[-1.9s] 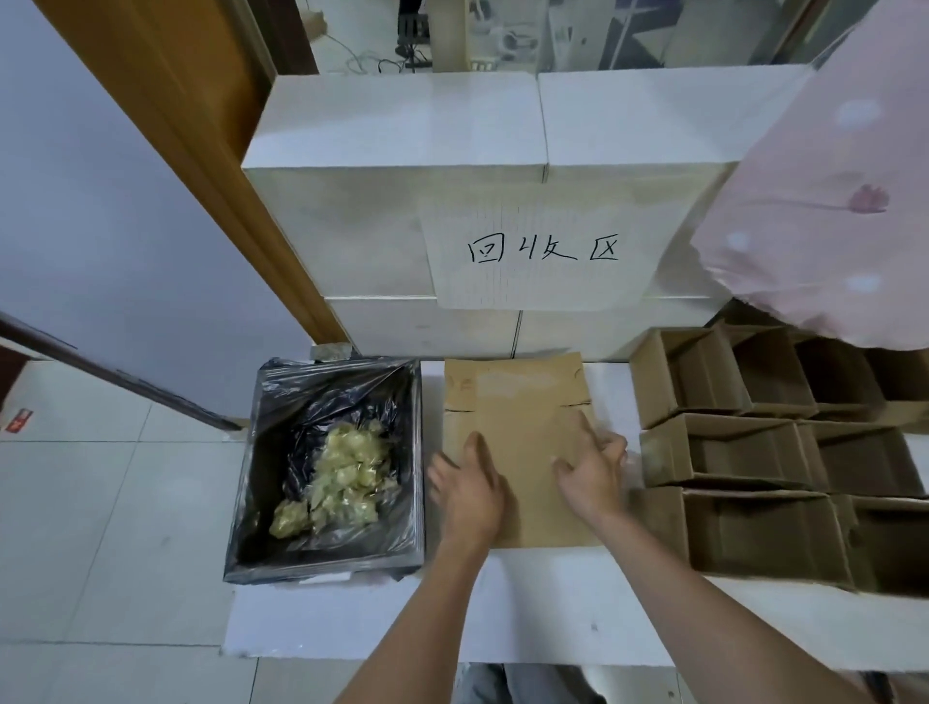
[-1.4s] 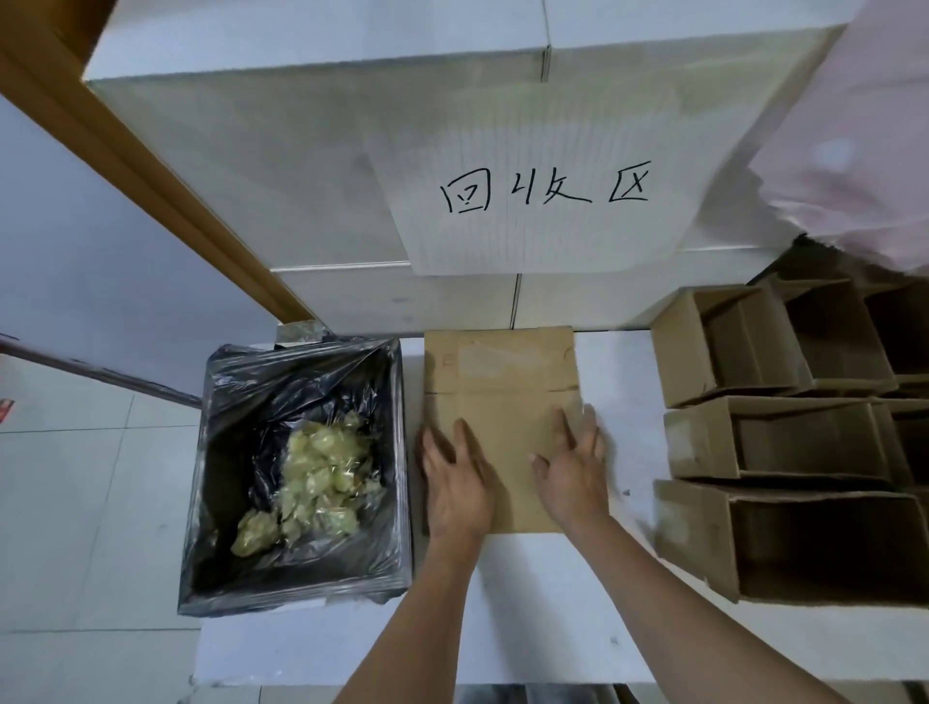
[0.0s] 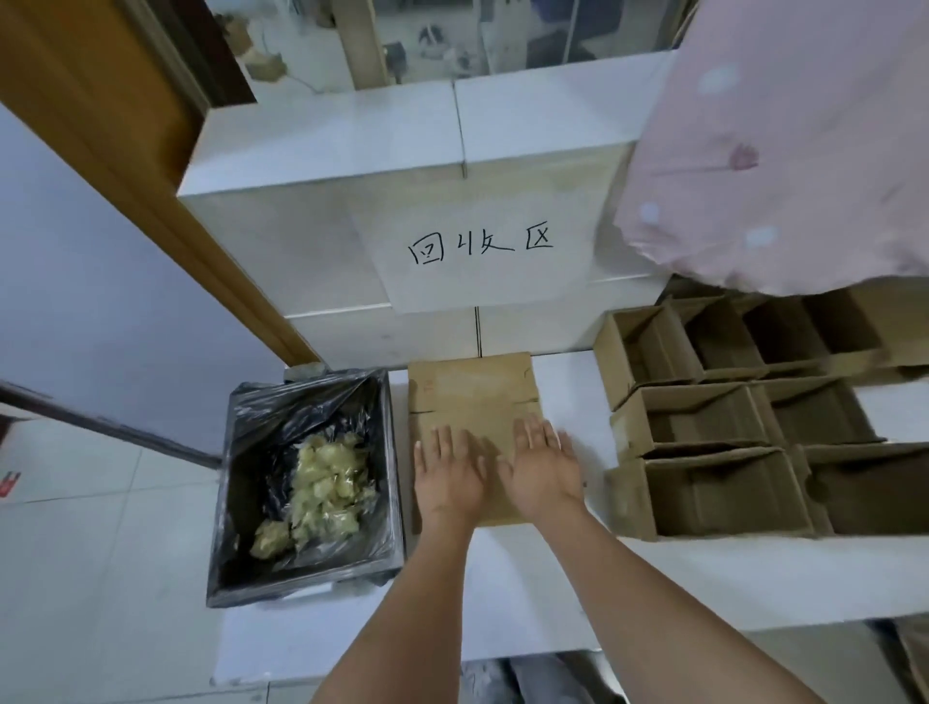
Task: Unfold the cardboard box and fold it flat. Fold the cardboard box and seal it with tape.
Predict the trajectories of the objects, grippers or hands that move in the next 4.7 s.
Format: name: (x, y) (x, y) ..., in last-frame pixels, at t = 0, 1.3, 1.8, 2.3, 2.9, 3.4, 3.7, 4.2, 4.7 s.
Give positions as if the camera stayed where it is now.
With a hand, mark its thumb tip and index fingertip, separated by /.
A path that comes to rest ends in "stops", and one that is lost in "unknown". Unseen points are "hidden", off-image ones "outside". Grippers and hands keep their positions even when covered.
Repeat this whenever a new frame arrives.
small brown cardboard box: (897, 316) (897, 316) (897, 316) (897, 316) (901, 323) (859, 346) (887, 346) outside outside
left hand: (478, 451)/(457, 423) outside outside outside outside/(914, 336) (886, 336)/(841, 340) (910, 339)/(856, 346) outside outside
right hand: (503, 451)/(523, 413) outside outside outside outside (916, 327)/(908, 323) outside outside outside

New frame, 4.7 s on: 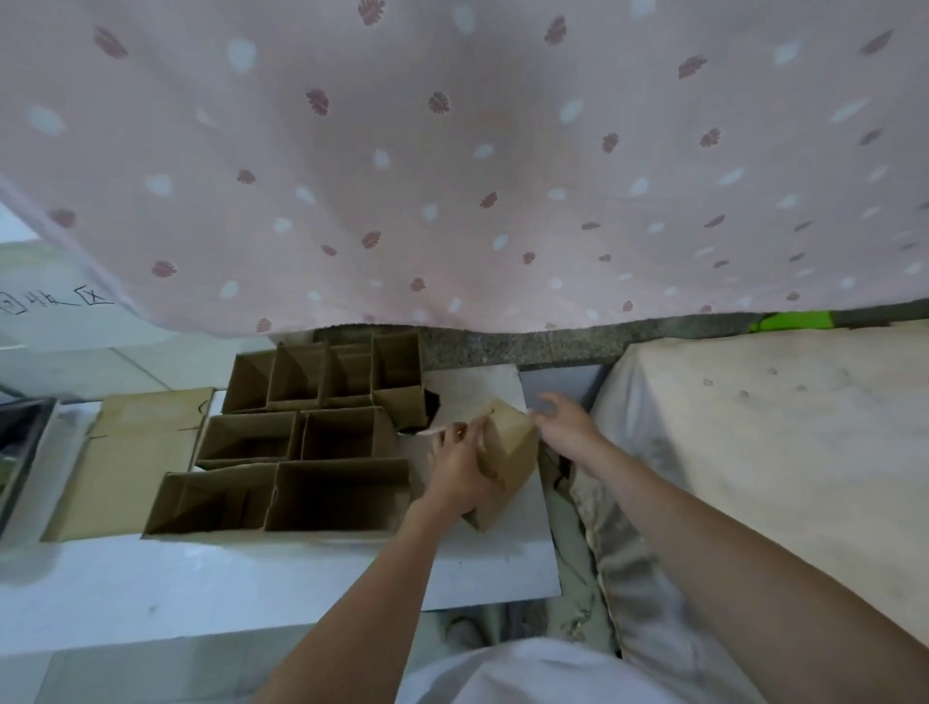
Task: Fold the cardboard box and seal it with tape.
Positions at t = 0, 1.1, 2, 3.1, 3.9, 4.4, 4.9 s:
small brown cardboard box: (493, 462) (487, 492) stops
left hand: (501, 477)/(482, 413) (489, 513)/(460, 461) (494, 516)/(460, 465) (492, 520)/(457, 469) stops
right hand: (527, 408)/(537, 395) (475, 497)/(487, 466) (485, 494)/(484, 485) (474, 506)/(505, 452) (482, 510)/(508, 490) (503, 494)/(505, 477) (506, 473)/(491, 477)

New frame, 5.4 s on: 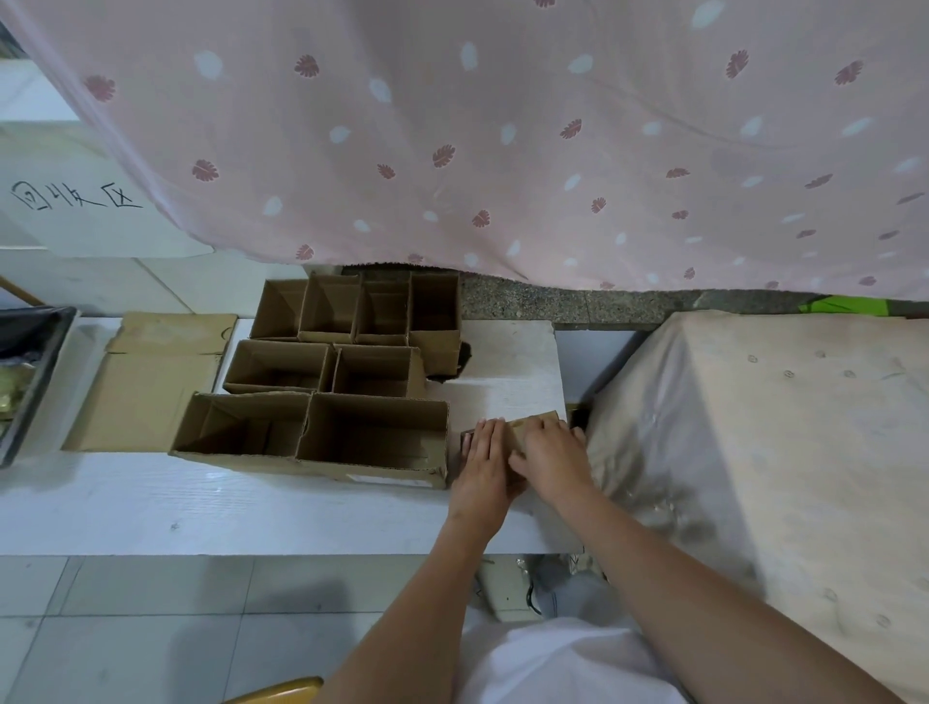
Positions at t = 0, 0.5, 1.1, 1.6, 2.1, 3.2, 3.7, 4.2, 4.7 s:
left hand: (525, 472)/(494, 415) (520, 475)/(495, 418) (517, 482)/(492, 414) (513, 481)/(486, 417) (513, 484)/(495, 423) (514, 480)/(496, 429) (514, 477)/(495, 424) (513, 480)/(499, 441) (514, 476)/(497, 438)
right hand: (515, 446)/(529, 425) (517, 436)/(533, 424) (510, 440)/(527, 427) (510, 433)/(514, 434) (526, 435)/(520, 434) (528, 439)/(536, 435) (524, 444)/(537, 432) (519, 444)/(535, 427) (544, 432)/(547, 419)

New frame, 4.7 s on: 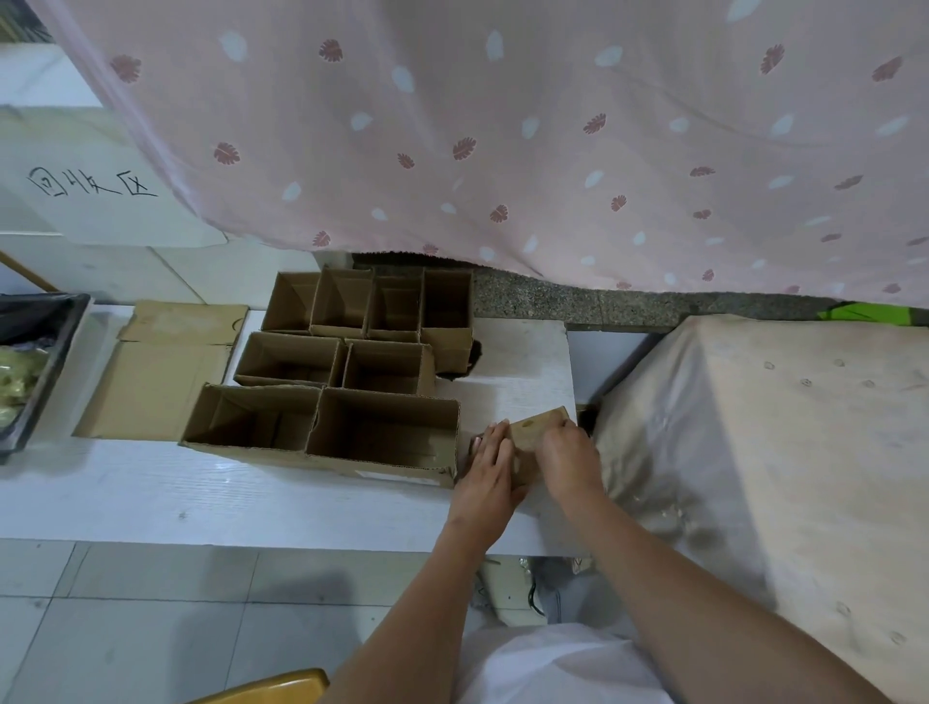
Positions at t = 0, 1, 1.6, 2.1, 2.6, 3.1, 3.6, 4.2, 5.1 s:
small brown cardboard box: (523, 449) (520, 446) (521, 446) (522, 446) (526, 444) (533, 448) (544, 438) (534, 435) (555, 437)
strip of clear tape: hidden hidden hidden hidden (565, 427) (584, 424) (572, 419) (550, 405) (569, 386)
left hand: (523, 477)/(507, 438) (524, 478)/(507, 441) (524, 478)/(509, 441) (525, 478)/(508, 442) (523, 479)/(507, 441) (524, 484)/(510, 424) (520, 481)/(509, 416) (515, 477)/(506, 420) (567, 462)/(528, 391)
right hand: (555, 434)/(558, 420) (556, 418)/(560, 410) (533, 440)/(539, 434) (535, 453)/(541, 446) (569, 425)/(572, 426) (606, 410)/(596, 425) (586, 388)/(580, 411) (569, 394)/(565, 412) (585, 368)/(567, 382)

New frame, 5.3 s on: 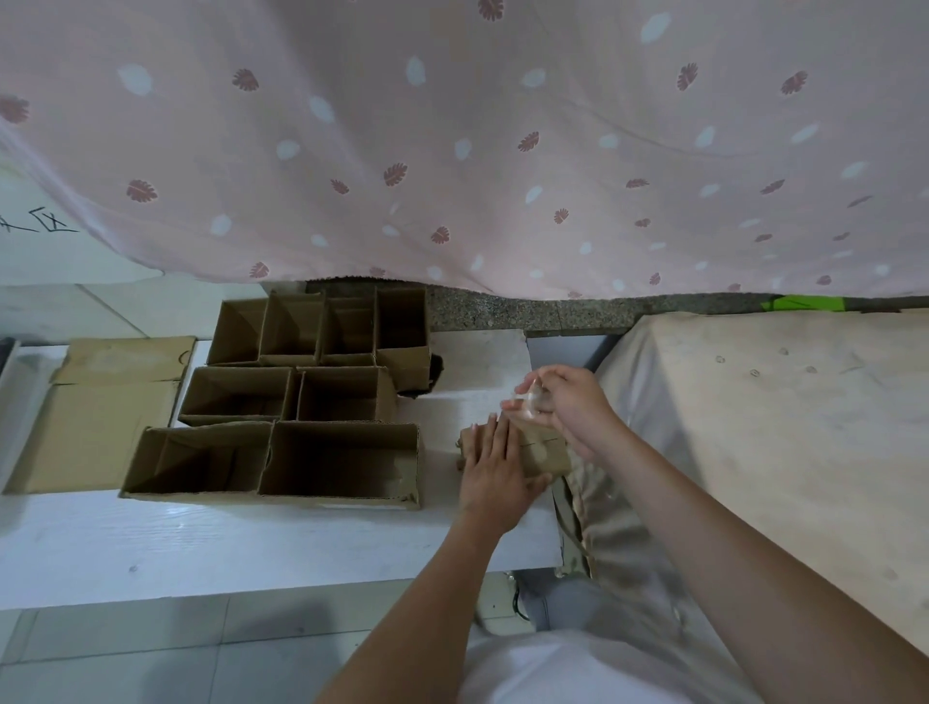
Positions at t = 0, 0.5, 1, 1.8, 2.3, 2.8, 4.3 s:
strip of clear tape: (531, 399) (559, 442) (559, 427) (564, 429) (562, 427) (558, 436) (555, 408)
left hand: (550, 469)/(510, 413) (526, 472)/(506, 416) (513, 473)/(488, 415) (504, 467)/(478, 402) (508, 467)/(488, 399) (511, 466)/(491, 399) (483, 433)/(478, 403)
right hand: (541, 374)/(525, 389) (561, 432)/(576, 430) (580, 414)/(580, 427) (592, 413)/(585, 421) (577, 430)/(563, 401) (556, 444)/(537, 411) (549, 412)/(551, 406)

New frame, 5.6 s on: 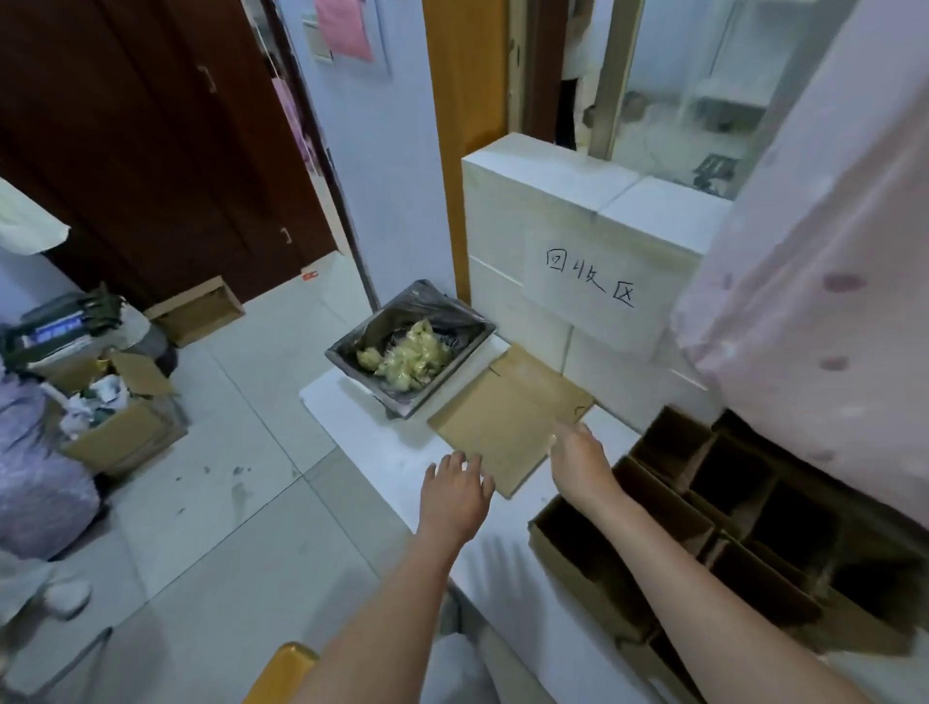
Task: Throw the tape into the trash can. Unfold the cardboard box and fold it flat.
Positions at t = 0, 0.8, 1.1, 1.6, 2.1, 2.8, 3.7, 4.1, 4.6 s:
strip of clear tape: (553, 440) (481, 364) (449, 357) (412, 354) hidden hidden hidden hidden hidden
left hand: (485, 472)/(475, 459) (427, 359)/(421, 360) (404, 347)/(400, 348) (385, 335)/(387, 335) (384, 332)/(389, 333) (497, 387)/(511, 381) (758, 597)/(778, 580) outside outside
right hand: (560, 445)/(544, 430) (479, 366)/(481, 349) (455, 353)/(453, 351) (415, 362)/(411, 360) (410, 367)/(404, 368) (524, 404)/(576, 419) (775, 645)/(838, 693) outside outside

